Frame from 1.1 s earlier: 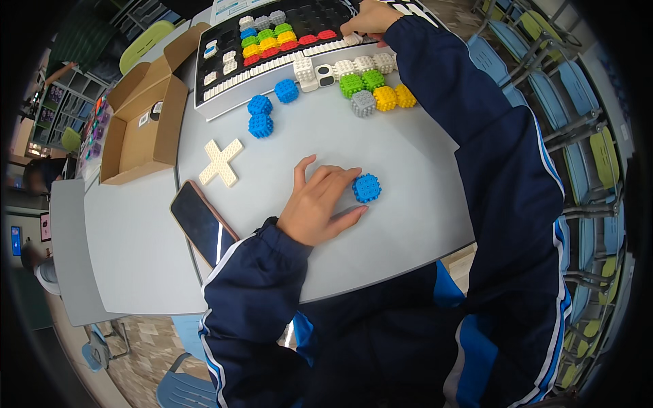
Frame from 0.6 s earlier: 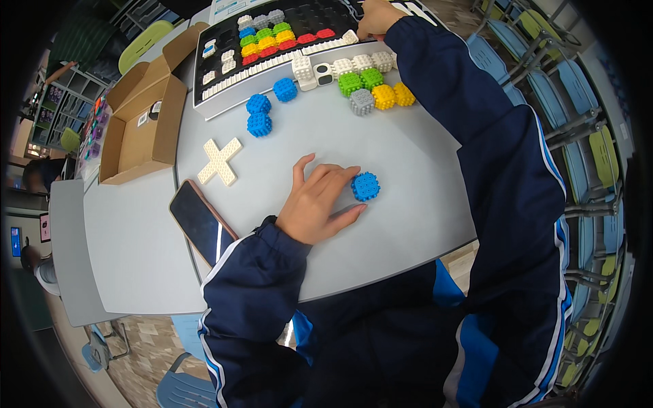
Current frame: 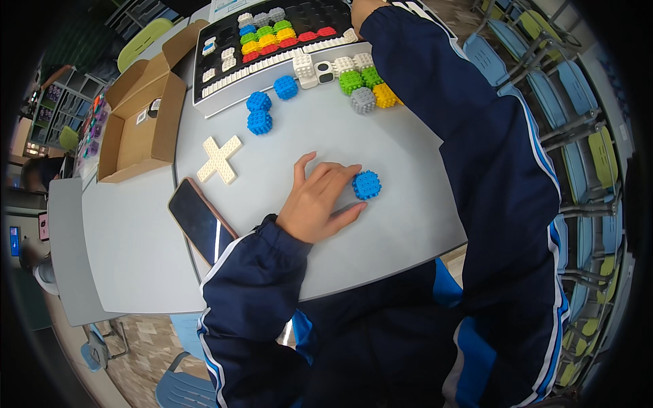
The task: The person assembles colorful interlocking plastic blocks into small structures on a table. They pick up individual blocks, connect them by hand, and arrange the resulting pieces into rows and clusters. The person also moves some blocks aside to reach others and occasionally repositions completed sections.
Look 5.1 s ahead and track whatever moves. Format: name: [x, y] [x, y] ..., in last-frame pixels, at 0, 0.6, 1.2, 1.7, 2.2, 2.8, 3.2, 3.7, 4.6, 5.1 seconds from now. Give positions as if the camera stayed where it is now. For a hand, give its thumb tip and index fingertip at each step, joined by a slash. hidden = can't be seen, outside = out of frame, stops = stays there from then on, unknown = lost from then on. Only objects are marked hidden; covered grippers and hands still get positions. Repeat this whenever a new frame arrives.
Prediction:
small gray square plate: hidden hidden hidden hidden hidden hidden hidden [361, 23] [349, 192] [380, 151]
small gray square plate: hidden hidden hidden hidden hidden hidden hidden [358, 27] [343, 202] [322, 171]
left hand: [355, 206]/[356, 172] [355, 206]/[357, 170] [355, 206]/[357, 170] [357, 206]/[360, 169] [357, 204]/[358, 169] [355, 204]/[357, 169] [354, 205]/[356, 169] [352, 201]/[348, 162] [341, 219]/[329, 175] [326, 182]/[320, 159]
right hand: [355, 13]/[357, 13] [350, 39]/[359, 29] [351, 32]/[360, 19] [341, 12]/[344, 7] [352, 39]/[356, 24] [353, 39]/[356, 24] [349, 32]/[362, 28] [356, 15]/[360, 14] [361, 200]/[336, 173] [384, 162]/[368, 141]

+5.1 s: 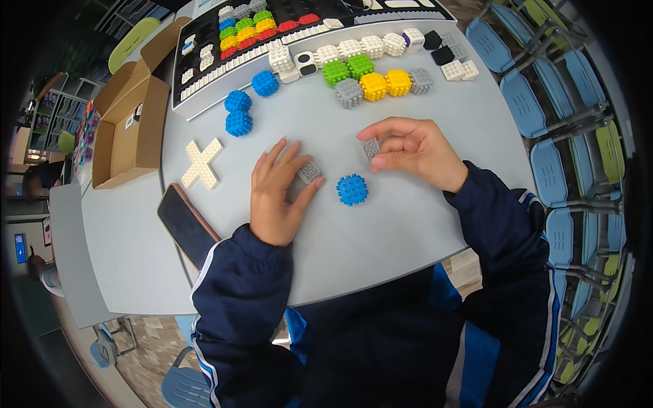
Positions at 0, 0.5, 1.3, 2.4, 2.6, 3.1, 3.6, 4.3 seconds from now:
blue studded cube block: [352, 190] [352, 190] [336, 145] [342, 150] [341, 152] [337, 147] [350, 146] [353, 166]
small gray square plate: [371, 149] [369, 145] [344, 120] [342, 129] [338, 132] [333, 128] [345, 128] [348, 148]
left hand: [314, 183]/[307, 157] [340, 210]/[326, 152] [339, 159]/[321, 136] [344, 165]/[326, 144] [343, 164]/[326, 144] [338, 162]/[320, 143] [344, 178]/[325, 130] [340, 186]/[337, 144]
right hand: [377, 162]/[358, 138] [376, 155]/[362, 136] [355, 111]/[348, 119] [351, 125]/[345, 127] [350, 130]/[341, 126] [346, 171]/[334, 126] [353, 163]/[342, 120] [359, 179]/[348, 139]

